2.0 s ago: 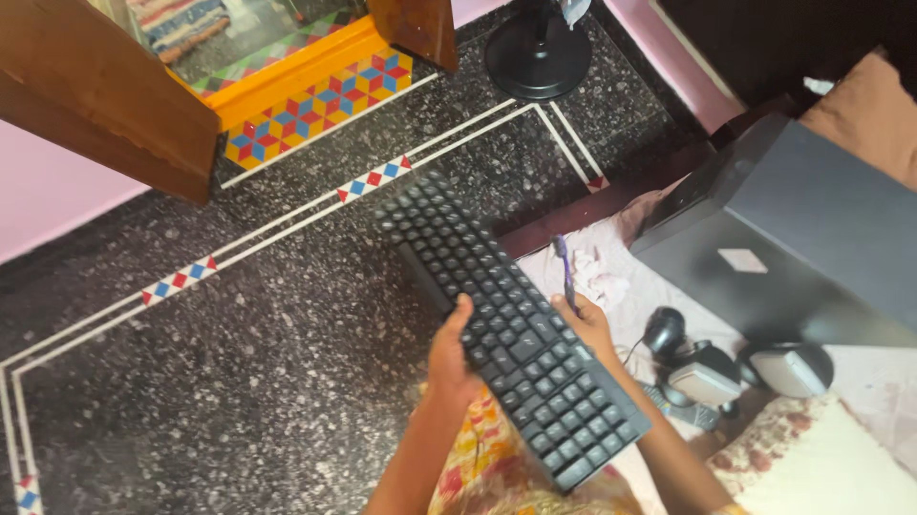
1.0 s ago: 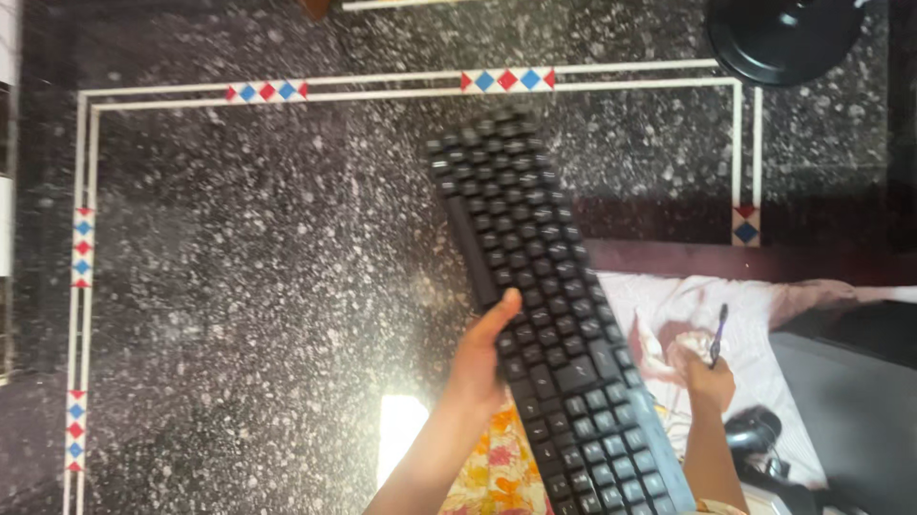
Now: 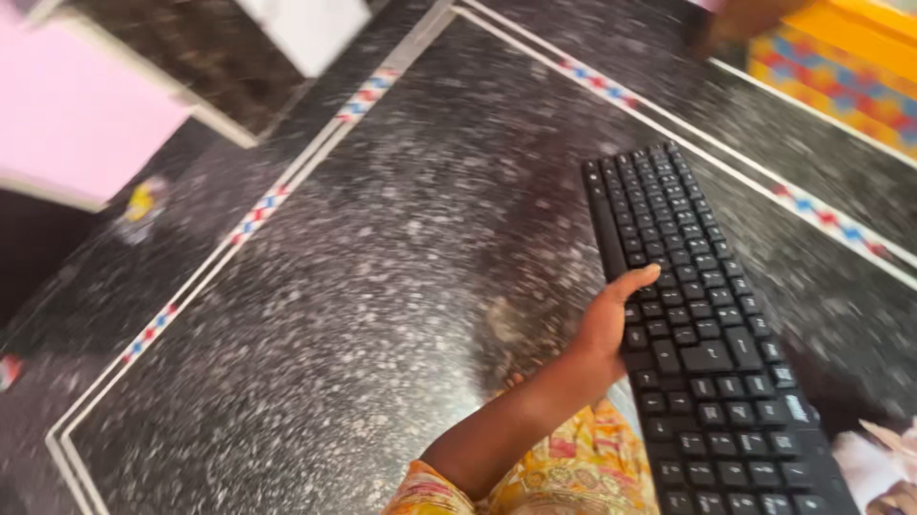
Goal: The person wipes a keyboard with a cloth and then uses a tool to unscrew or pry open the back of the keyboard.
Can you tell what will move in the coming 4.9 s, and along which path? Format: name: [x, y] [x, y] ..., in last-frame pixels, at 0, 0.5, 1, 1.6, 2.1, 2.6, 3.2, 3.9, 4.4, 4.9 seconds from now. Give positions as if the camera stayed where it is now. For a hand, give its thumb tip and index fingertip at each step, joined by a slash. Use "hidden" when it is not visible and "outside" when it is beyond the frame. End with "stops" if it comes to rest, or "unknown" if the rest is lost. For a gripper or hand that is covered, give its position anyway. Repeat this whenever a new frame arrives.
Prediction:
black keyboard: [695, 336] [536, 117] [437, 29] [299, 14] outside outside outside outside outside outside
left hand: [653, 270]/[673, 278] [485, 101]/[505, 94] [404, 36]/[417, 35] [266, 18]/[279, 12] outside outside outside outside outside outside

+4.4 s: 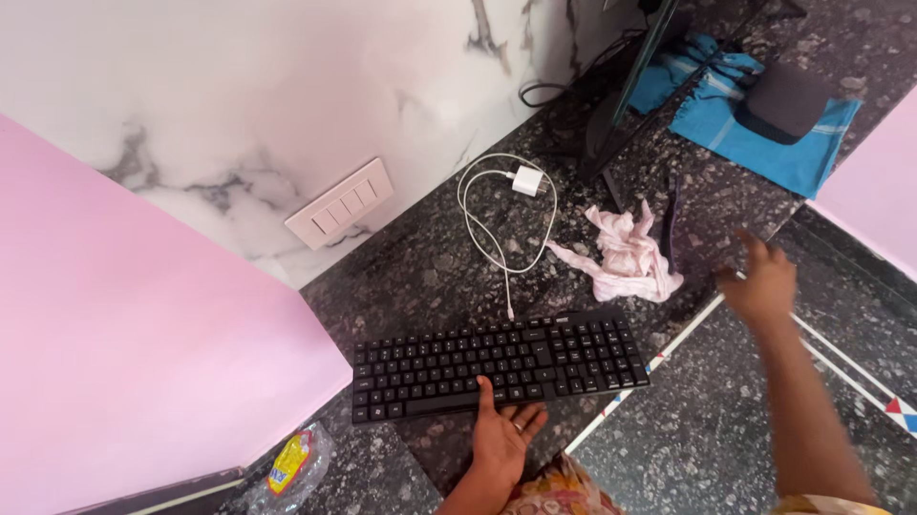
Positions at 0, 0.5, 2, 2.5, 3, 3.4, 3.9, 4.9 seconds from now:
pale pink cloth: [626, 255] [601, 240] [509, 348] [616, 327] [537, 350] [618, 289] [531, 321] [558, 357]
left hand: [479, 381]/[511, 382] [500, 386]/[529, 397] [515, 377]/[497, 363] [552, 427]/[522, 362] [536, 409]/[512, 337] [550, 401]/[516, 334] stops
right hand: [718, 273]/[729, 245] [597, 262]/[604, 217] [541, 378]/[523, 348] [600, 352]/[603, 328] [541, 388]/[525, 363] [619, 326]/[607, 299] [540, 349]/[520, 321] [556, 380]/[554, 358]

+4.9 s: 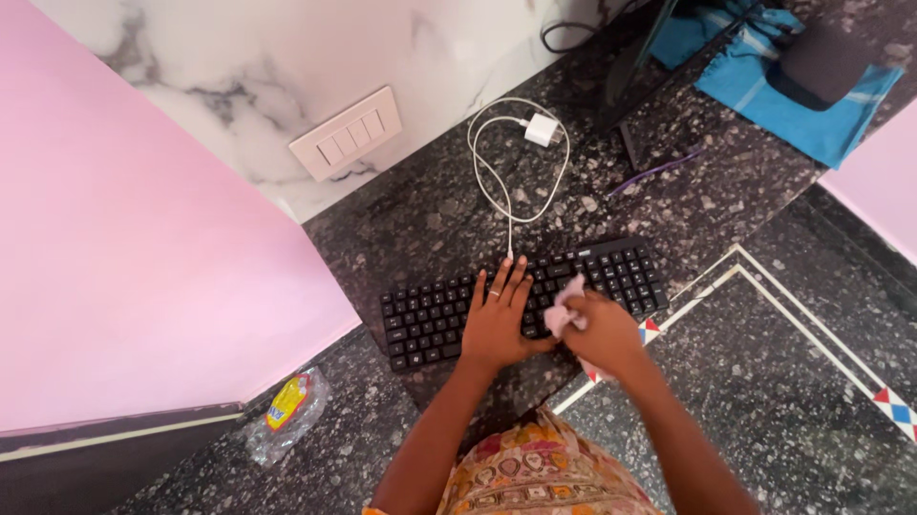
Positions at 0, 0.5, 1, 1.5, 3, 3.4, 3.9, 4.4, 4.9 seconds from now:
pale pink cloth: [566, 308] [547, 286] [584, 262] [600, 317] [580, 246] [597, 276] [629, 303] [595, 268] [622, 285]
left hand: [556, 345]/[524, 277] [547, 342]/[529, 279] [561, 343]/[531, 279] [562, 338]/[531, 275] [588, 333]/[544, 257] [586, 329]/[545, 251] [585, 326]/[545, 249] [590, 328]/[557, 238] [594, 326]/[561, 240]
right hand: [565, 326]/[565, 305] [527, 314]/[536, 286] [573, 276]/[575, 260] [593, 329]/[595, 311] [573, 252]/[577, 234] [581, 288]/[579, 272] [609, 314]/[609, 290] [582, 277]/[581, 264] [604, 292]/[608, 278]

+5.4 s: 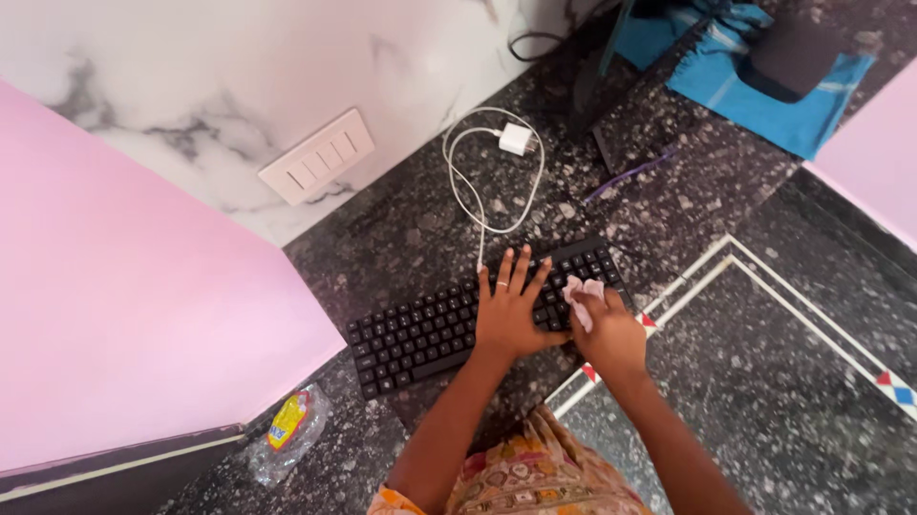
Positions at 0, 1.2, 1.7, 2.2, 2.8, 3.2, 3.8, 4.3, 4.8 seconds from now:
black keyboard: [489, 316] [522, 303] [524, 301] [522, 308] [521, 309] [518, 310] [522, 303] stops
pale pink cloth: [582, 298] [632, 295] [603, 241] [625, 259] [655, 306] [671, 298] [658, 263] [620, 225] [571, 224]
left hand: [569, 341]/[547, 262] [626, 312]/[581, 239] [639, 313]/[579, 240] [637, 316]/[578, 240] [637, 312]/[577, 240] [635, 311]/[577, 240] [636, 302]/[578, 235] [641, 297]/[579, 234] [643, 293]/[580, 226]
right hand: [571, 307]/[574, 294] [632, 303]/[626, 287] [598, 243]/[601, 232] [625, 268]/[622, 257] [652, 318]/[651, 304] [658, 291]/[667, 288] [646, 255]/[657, 253] [611, 221]/[619, 216] [577, 219]/[581, 215]

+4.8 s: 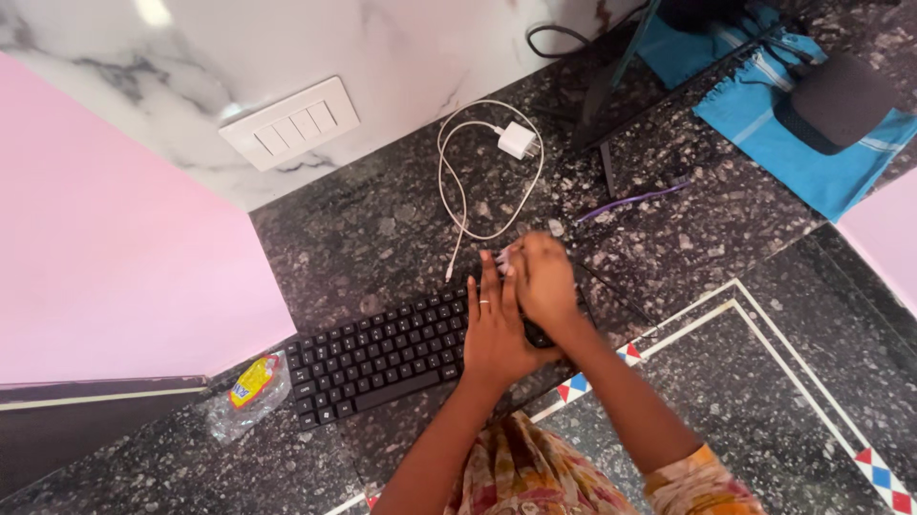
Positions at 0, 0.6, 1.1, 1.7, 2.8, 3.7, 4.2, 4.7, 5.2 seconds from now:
black keyboard: [437, 342] [434, 340] [426, 348] [418, 359] [466, 393] [446, 413] [439, 402] [444, 392] [439, 393]
pale pink cloth: [507, 259] [551, 290] [516, 345] [518, 317] [441, 352] [356, 394] [311, 431] [414, 446] [392, 434]
left hand: [567, 350]/[510, 267] [557, 357]/[507, 275] [536, 351]/[494, 283] [446, 409]/[438, 346] [408, 465]/[353, 370] [361, 496]/[297, 399] [350, 495]/[292, 393] [359, 484]/[292, 394] [360, 479]/[290, 392]
right hand: [514, 255]/[521, 250] [544, 294]/[553, 279] [515, 347]/[514, 331] [498, 326]/[524, 302] [431, 349]/[452, 347] [363, 412]/[369, 388] [325, 452]/[320, 424] [443, 464]/[412, 444] [401, 454]/[402, 431]

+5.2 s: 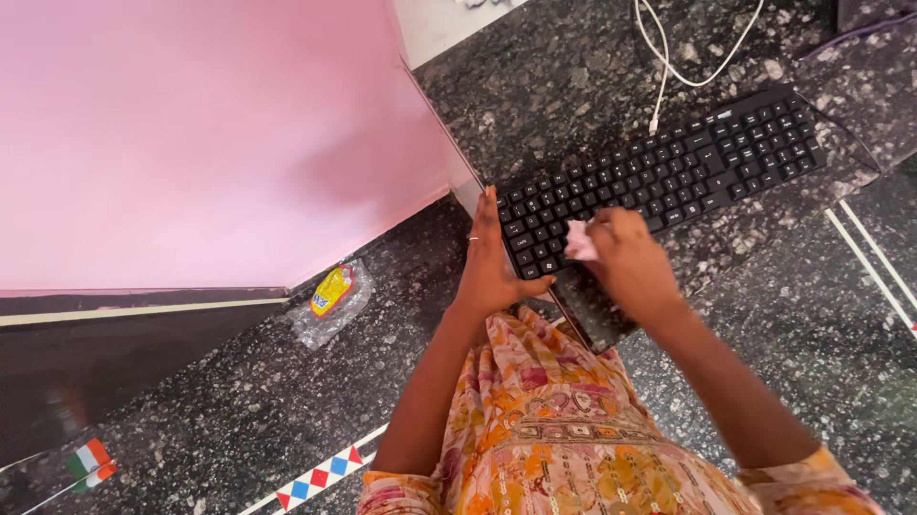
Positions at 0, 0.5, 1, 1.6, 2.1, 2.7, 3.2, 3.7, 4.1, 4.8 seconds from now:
pale pink cloth: [579, 240] [529, 250] [594, 236] [593, 234] [571, 247] [697, 181] [578, 224] [610, 168] [538, 208] [591, 184]
left hand: [549, 279]/[486, 189] [551, 283]/[488, 188] [555, 281]/[496, 190] [553, 281]/[498, 192] [559, 282]/[517, 198] [569, 286]/[539, 205] [571, 277]/[529, 203] [568, 269]/[535, 210] [568, 272]/[520, 219] [573, 274]/[521, 215]
right hand: [587, 260]/[591, 236] [538, 267]/[536, 236] [605, 248]/[584, 222] [610, 250]/[586, 234] [583, 260]/[570, 242] [707, 197]/[692, 183] [597, 236]/[579, 221] [635, 187]/[607, 170] [559, 214]/[539, 201] [601, 205]/[578, 187]

